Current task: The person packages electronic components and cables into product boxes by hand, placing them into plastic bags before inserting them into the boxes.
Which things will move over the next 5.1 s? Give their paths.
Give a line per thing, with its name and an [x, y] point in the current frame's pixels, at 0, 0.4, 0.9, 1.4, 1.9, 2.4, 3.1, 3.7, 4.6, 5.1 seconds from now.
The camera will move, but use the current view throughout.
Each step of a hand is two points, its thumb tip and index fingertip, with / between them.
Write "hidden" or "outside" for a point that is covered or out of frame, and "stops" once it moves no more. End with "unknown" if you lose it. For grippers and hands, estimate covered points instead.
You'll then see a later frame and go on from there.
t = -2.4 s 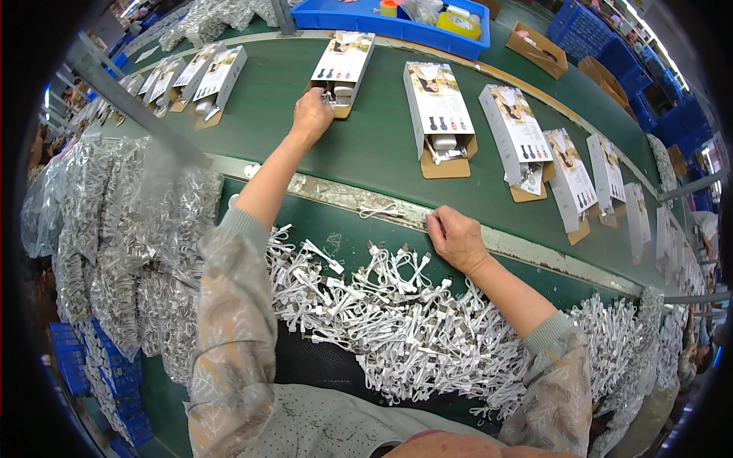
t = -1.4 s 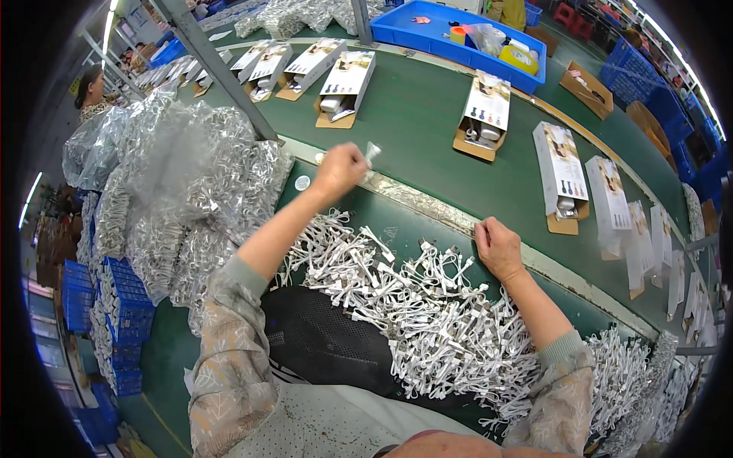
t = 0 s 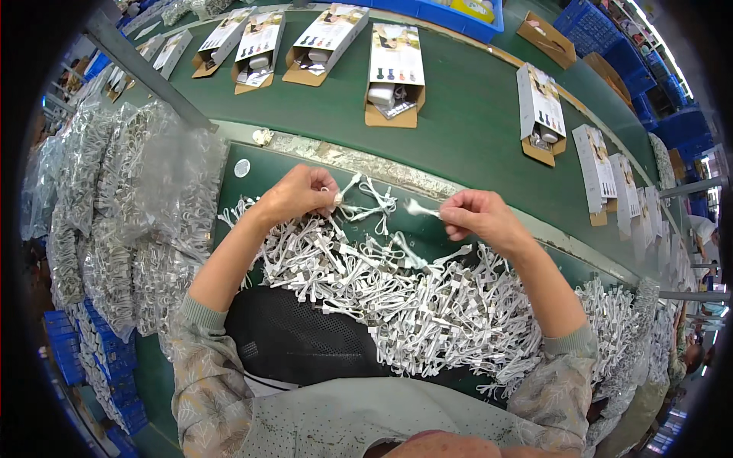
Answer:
white USB cable: [421, 210] [367, 99] [374, 78] [421, 89] hidden hidden hidden hidden hidden hidden
white USB cable: [347, 189] [343, 193] [339, 189] [338, 177] [318, 110] [363, 76] hidden hidden hidden hidden
white USB cable: hidden hidden [384, 202] [382, 214] [399, 97] hidden hidden hidden hidden hidden
white USB cable: hidden hidden hidden [343, 191] [343, 191] [343, 191] [345, 184] [324, 174] [367, 203] [326, 175]
white USB cable: hidden hidden hidden hidden hidden hidden [391, 165] [363, 87] hidden hidden
white USB cable: hidden hidden hidden hidden hidden hidden [386, 185] [391, 187] [389, 193] [368, 154]
left hand: [335, 199]/[332, 200] [332, 200]/[338, 193] [321, 195]/[318, 193] [324, 176]/[323, 179] [312, 125]/[310, 129] [354, 78]/[346, 74] [328, 196]/[323, 196] [312, 184]/[308, 189] [351, 206]/[348, 205] [314, 185]/[310, 192]
right hand: [446, 213]/[446, 218] [377, 113]/[375, 116] [364, 98]/[365, 104] [393, 211]/[389, 202] [402, 113]/[402, 118] [405, 195]/[400, 187] [403, 184]/[398, 183] [360, 93]/[356, 106] [410, 215]/[415, 214] [378, 169]/[383, 181]

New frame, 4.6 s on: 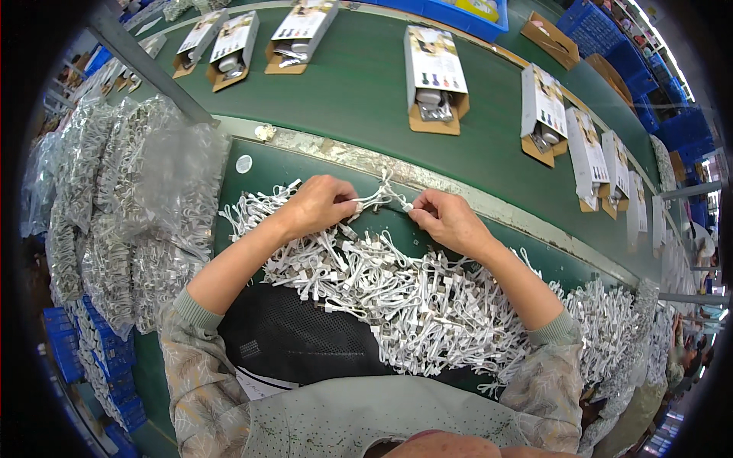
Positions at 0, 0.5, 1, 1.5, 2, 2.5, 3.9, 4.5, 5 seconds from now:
white USB cable: [369, 200] [327, 172] [336, 176] [344, 87] hidden hidden hidden hidden hidden
white USB cable: [392, 191] [370, 151] [370, 70] hidden hidden hidden hidden hidden hidden
white USB cable: hidden [372, 186] [372, 186] [372, 186] [380, 179] [325, 82] hidden hidden hidden
white USB cable: hidden hidden hidden hidden hidden hidden hidden [389, 218] [400, 147]
left hand: [353, 203]/[350, 202] [316, 182]/[311, 189] [323, 187]/[317, 191] [342, 100]/[332, 107] [374, 170]/[362, 163] [321, 101]/[310, 103] [293, 206]/[270, 180] [263, 226]/[241, 205] [265, 160]/[257, 145]
right hand: [413, 214]/[418, 213] [381, 167]/[386, 179] [377, 66]/[371, 78] [427, 183]/[434, 190] [425, 183]/[433, 189] [424, 185]/[432, 192] [391, 264]/[396, 252] [404, 235]/[414, 231] [410, 158]/[410, 163]

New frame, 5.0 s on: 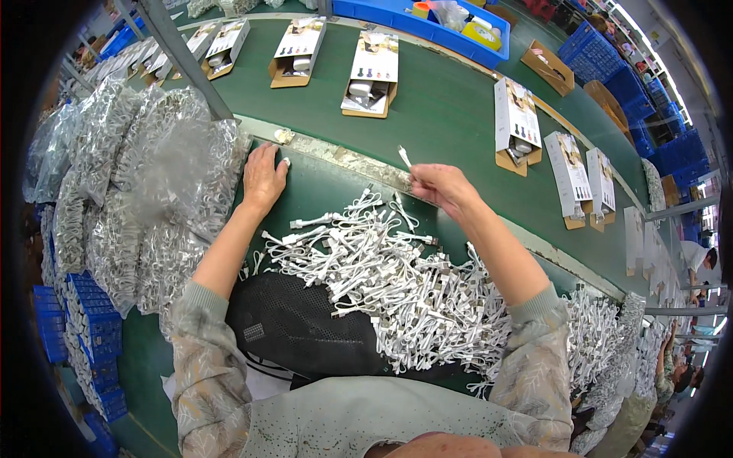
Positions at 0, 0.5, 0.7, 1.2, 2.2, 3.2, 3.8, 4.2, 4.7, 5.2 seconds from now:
white USB cable: [405, 158] [423, 108] [432, 118] [467, 135] hidden hidden hidden hidden hidden hidden
white USB cable: hidden hidden hidden [368, 193] [378, 176] hidden hidden hidden hidden hidden
white USB cable: hidden hidden hidden hidden hidden [363, 225] [399, 111] [398, 108] hidden hidden
white USB cable: hidden hidden hidden hidden hidden hidden hidden hidden [403, 194] [406, 148]
right hand: [413, 169]/[412, 174] [415, 119]/[418, 117] [438, 131]/[441, 122] [391, 207]/[385, 194] [391, 184]/[392, 172] [375, 230]/[371, 217] [410, 121]/[411, 121] [406, 113]/[401, 107] [418, 197]/[422, 197] [422, 151]/[423, 149]

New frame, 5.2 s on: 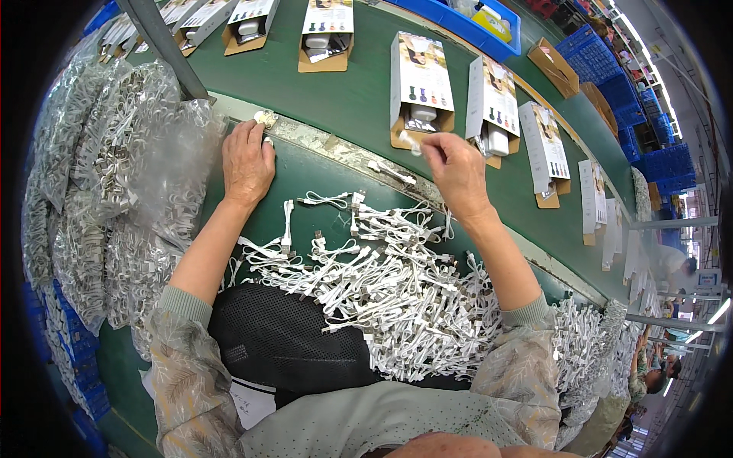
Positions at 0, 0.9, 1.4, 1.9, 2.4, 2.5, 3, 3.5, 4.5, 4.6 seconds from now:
white USB cable: [392, 173] [411, 113] hidden hidden hidden hidden hidden hidden hidden hidden
white USB cable: hidden [405, 203] [410, 196] [405, 118] [424, 101] [430, 102] hidden hidden hidden hidden
white USB cable: [448, 224] [448, 224] [448, 224] [448, 224] [448, 224] [448, 224] [448, 224] [455, 154] hidden hidden
right hand: [428, 148]/[430, 146] [417, 134]/[422, 143] [416, 179]/[414, 173] [418, 129]/[420, 139] [436, 106]/[434, 114] [447, 108]/[445, 116] [460, 159]/[455, 146] [462, 169]/[466, 172] [431, 244]/[426, 235] [431, 248]/[428, 239]

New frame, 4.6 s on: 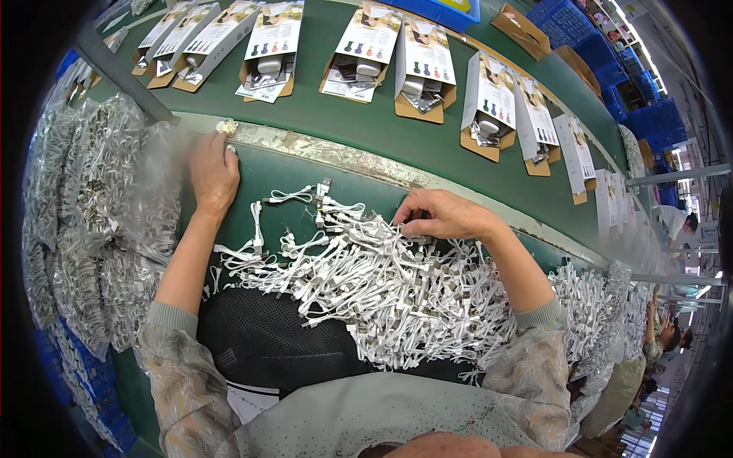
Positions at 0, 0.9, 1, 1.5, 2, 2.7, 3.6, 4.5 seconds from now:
white USB cable: [400, 229] [494, 130] hidden hidden hidden hidden hidden hidden
white USB cable: hidden [392, 156] [416, 139] [470, 157] [504, 144] hidden hidden hidden
white USB cable: hidden [387, 170] [409, 152] [438, 146] [474, 131] [519, 169] hidden hidden
white USB cable: hidden hidden hidden hidden hidden [527, 232] [553, 202] [544, 176]
white USB cable: hidden hidden hidden hidden hidden hidden [470, 255] [512, 156]
left hand: [228, 150]/[224, 133] [391, 172]/[376, 177] [416, 155]/[403, 162] [437, 143]/[430, 150] [474, 145]/[463, 140] [496, 164]/[497, 161] [463, 246]/[468, 243] [512, 165]/[510, 166]
right hand: [405, 229]/[402, 220] [501, 126]/[506, 131] [499, 125]/[505, 127] [489, 150]/[490, 147] [508, 146]/[511, 141] [513, 223]/[513, 212] [546, 176]/[538, 182] [537, 182]/[533, 177]

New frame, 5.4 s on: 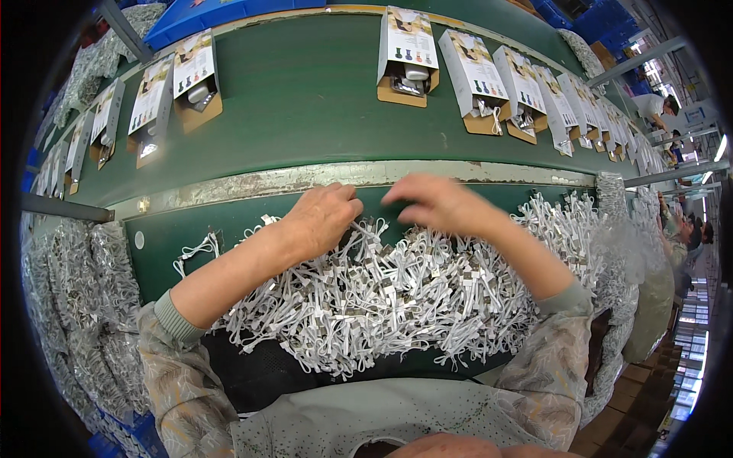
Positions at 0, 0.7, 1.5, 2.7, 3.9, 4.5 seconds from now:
white USB cable: [360, 227] [268, 97] [352, 74] hidden hidden hidden
white USB cable: hidden [380, 224] [515, 98] hidden hidden hidden
left hand: [343, 221]/[351, 212] [277, 112]/[273, 122] [347, 88]/[343, 85] [326, 176]/[330, 167] [238, 136]/[237, 141] [273, 240]/[278, 210]
right hand: [410, 212]/[397, 197] [401, 228]/[402, 223] [509, 100]/[517, 98] [373, 95]/[385, 92] [353, 92]/[359, 84] [315, 240]/[312, 227]

